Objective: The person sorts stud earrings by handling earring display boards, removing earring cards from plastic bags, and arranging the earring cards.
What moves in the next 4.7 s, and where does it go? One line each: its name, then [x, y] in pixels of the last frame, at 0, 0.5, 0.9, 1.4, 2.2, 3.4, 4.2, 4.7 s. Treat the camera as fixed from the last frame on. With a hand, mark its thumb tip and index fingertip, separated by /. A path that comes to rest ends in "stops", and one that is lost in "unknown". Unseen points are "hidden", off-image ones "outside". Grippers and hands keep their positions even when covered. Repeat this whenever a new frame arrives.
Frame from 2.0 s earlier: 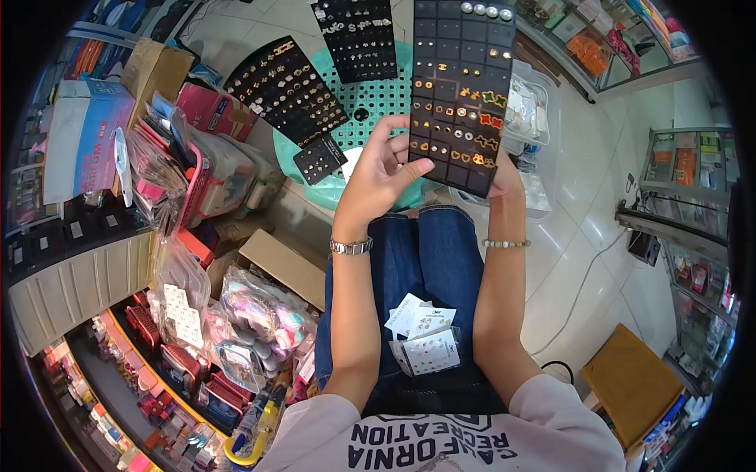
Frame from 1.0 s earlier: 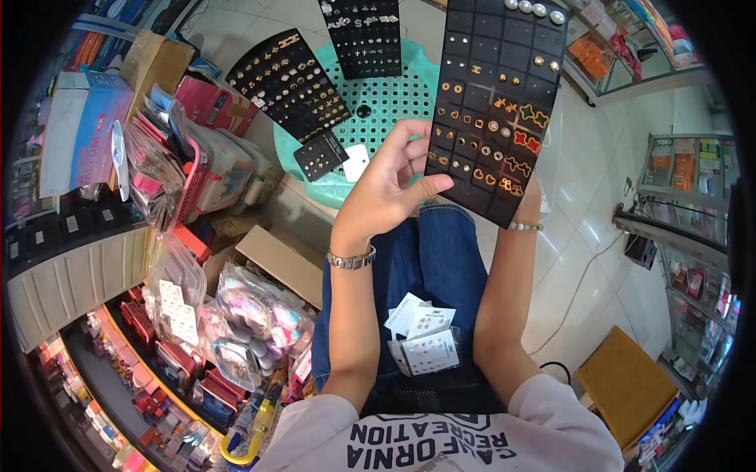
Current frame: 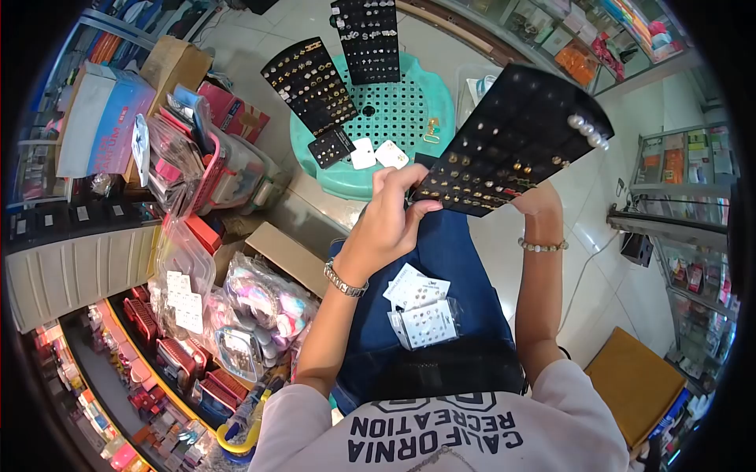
black earring display stand with pearl and clover studs: [510, 144] [542, 387] [506, 468] [501, 463] [502, 454] outside outside outside
left hand: [430, 207]/[426, 175] [458, 361]/[467, 361] [443, 430]/[446, 437] [437, 430]/[444, 440] [436, 418]/[444, 430] [441, 442]/[450, 463] [441, 447]/[449, 461] [439, 443]/[450, 456]
right hand: [488, 169]/[481, 158] [479, 344]/[478, 340] [473, 417]/[473, 420] [467, 422]/[468, 422] [466, 412]/[472, 412] [466, 428]/[471, 429] [471, 436]/[473, 438] [469, 433]/[474, 431]

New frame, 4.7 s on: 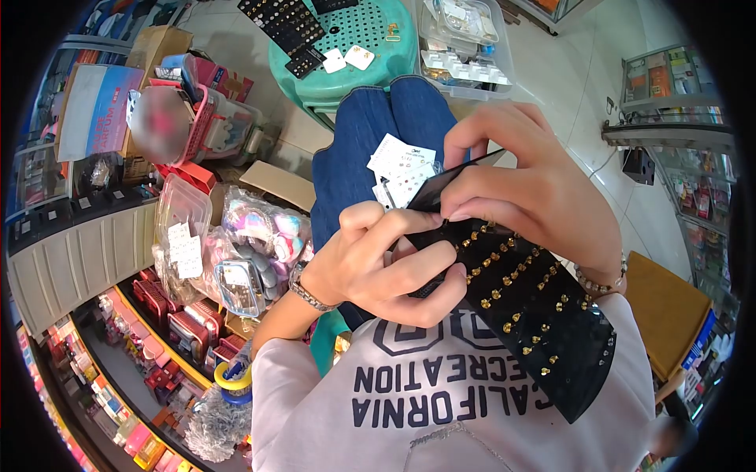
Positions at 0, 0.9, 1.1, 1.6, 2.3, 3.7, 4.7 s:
black earring display stand with pearl and clover studs: [528, 301] [519, 304] [520, 299] [528, 291] [545, 273] [294, 52] [271, 50]
left hand: [437, 259]/[456, 274] [438, 258]/[450, 260] [433, 251]/[445, 252] [442, 252]/[457, 251] [428, 220]/[443, 222] [311, 127]/[279, 106] [304, 124]/[267, 104]
right hand: [467, 209]/[473, 207] [472, 216]/[477, 214] [472, 200]/[478, 198] [522, 190]/[499, 178] [490, 185]/[463, 189] [384, 56]/[381, 56] [356, 124]/[345, 112]

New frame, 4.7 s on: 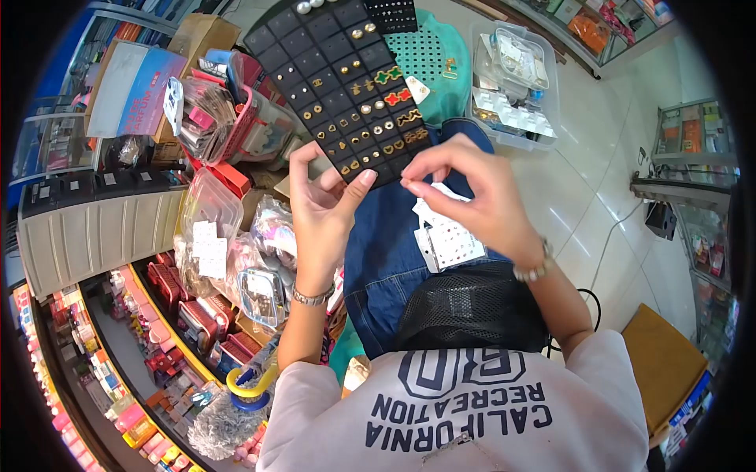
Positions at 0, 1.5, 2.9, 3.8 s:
black earring display stand with pearl and clover studs: [340, 88] [361, 88] [322, 102] [297, 109]
left hand: [367, 177]/[330, 148] [398, 198]/[349, 162] [381, 227]/[305, 163] [382, 252]/[293, 158]
right hand: [422, 193]/[414, 180] [430, 208]/[425, 200] [469, 102]/[466, 95] [441, 103]/[433, 101]

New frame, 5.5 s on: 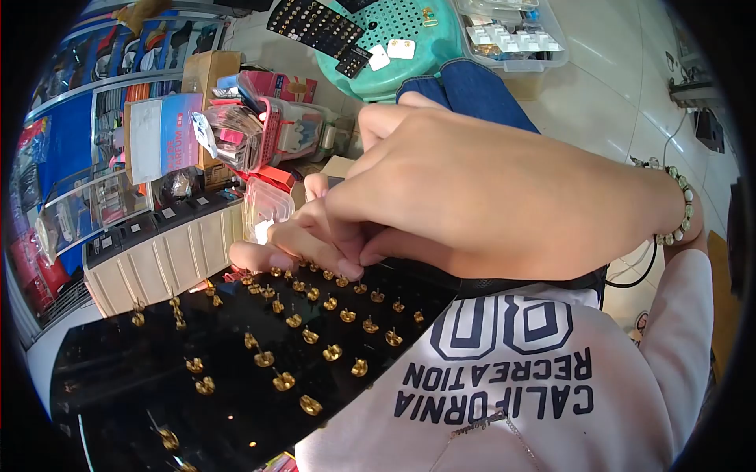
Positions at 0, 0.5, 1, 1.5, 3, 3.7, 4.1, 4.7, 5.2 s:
black earring display stand with pearl and clover studs: [242, 360] [283, 120] [360, 101] [376, 102] [388, 103] [369, 100] [360, 100] [327, 24] outside
left hand: [281, 273]/[273, 262] [376, 240]/[283, 189] [411, 229]/[329, 165] [424, 223]/[353, 166] [442, 217]/[388, 161] [439, 220]/[385, 161] [452, 200]/[401, 149] [463, 116]/[418, 70] [400, 35]/[369, 15]
right hand: [385, 246]/[381, 244] [416, 200]/[390, 189] [451, 193]/[414, 163] [456, 191]/[430, 169] [459, 181]/[436, 130] [463, 185]/[435, 126] [471, 163]/[452, 121] [522, 50]/[506, 33] outside

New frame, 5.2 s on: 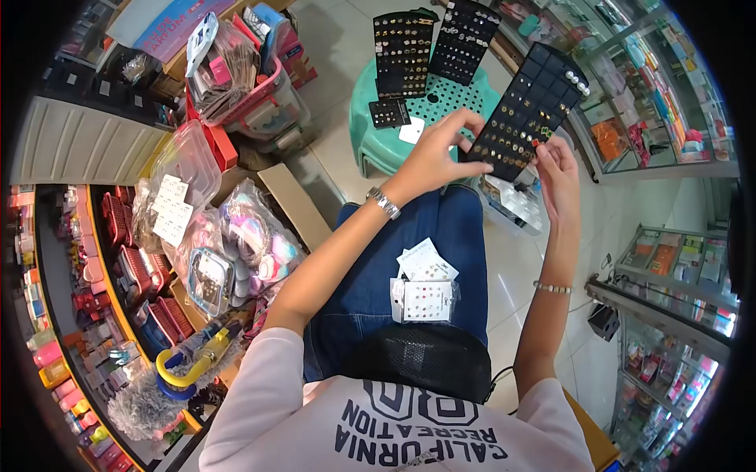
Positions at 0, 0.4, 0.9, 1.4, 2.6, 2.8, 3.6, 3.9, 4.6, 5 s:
black earring display stand with pearl and clover studs: [526, 114] [475, 66] [462, 70] hidden hidden hidden hidden hidden hidden hidden
small black stud earring card: [389, 113] [389, 113] [389, 113] [385, 116] hidden outside outside outside outside outside
left hand: [482, 168]/[482, 130] [436, 117]/[429, 96] [367, 108]/[362, 105] [363, 112]/[359, 114] outside outside outside outside outside outside
right hand: [540, 149]/[542, 138] [501, 104]/[501, 96] [487, 104]/[488, 96] [504, 112]/[503, 107] unknown

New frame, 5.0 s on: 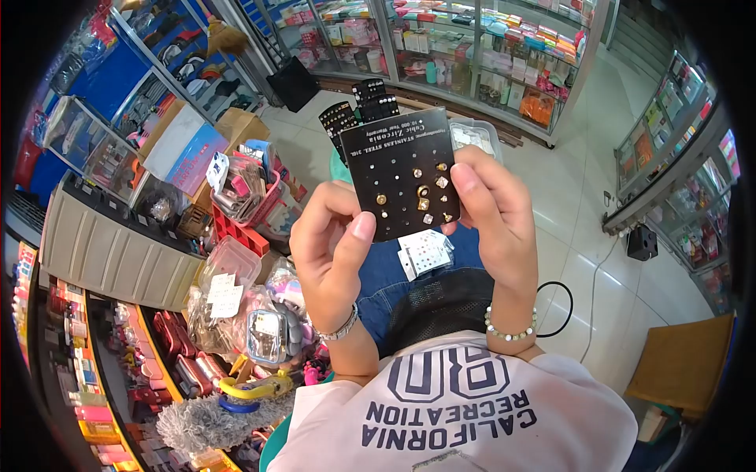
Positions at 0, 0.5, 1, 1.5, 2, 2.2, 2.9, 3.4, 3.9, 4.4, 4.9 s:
small black stud earring card: [400, 175] [404, 176] [399, 181] [407, 189] [400, 183] [390, 176] [402, 192] [410, 194] [445, 201] [439, 207] [437, 207]
left hand: [368, 220]/[363, 220] [360, 223]/[361, 224] [364, 223]/[367, 235] [378, 227]/[376, 244] [370, 219]/[370, 236] [361, 213]/[365, 227] [394, 231]/[391, 237] [407, 240]/[406, 227] [449, 244]/[453, 226] [442, 247]/[453, 232] [436, 247]/[451, 235]
right hand: [453, 175]/[437, 186] [460, 186]/[441, 198] [452, 200]/[443, 202] [428, 215]/[437, 205] [442, 193]/[437, 194] [451, 186]/[442, 187] [459, 170]/[456, 184] [478, 159]/[468, 183] [489, 157]/[483, 185] [480, 161]/[480, 192] [476, 160]/[476, 192]

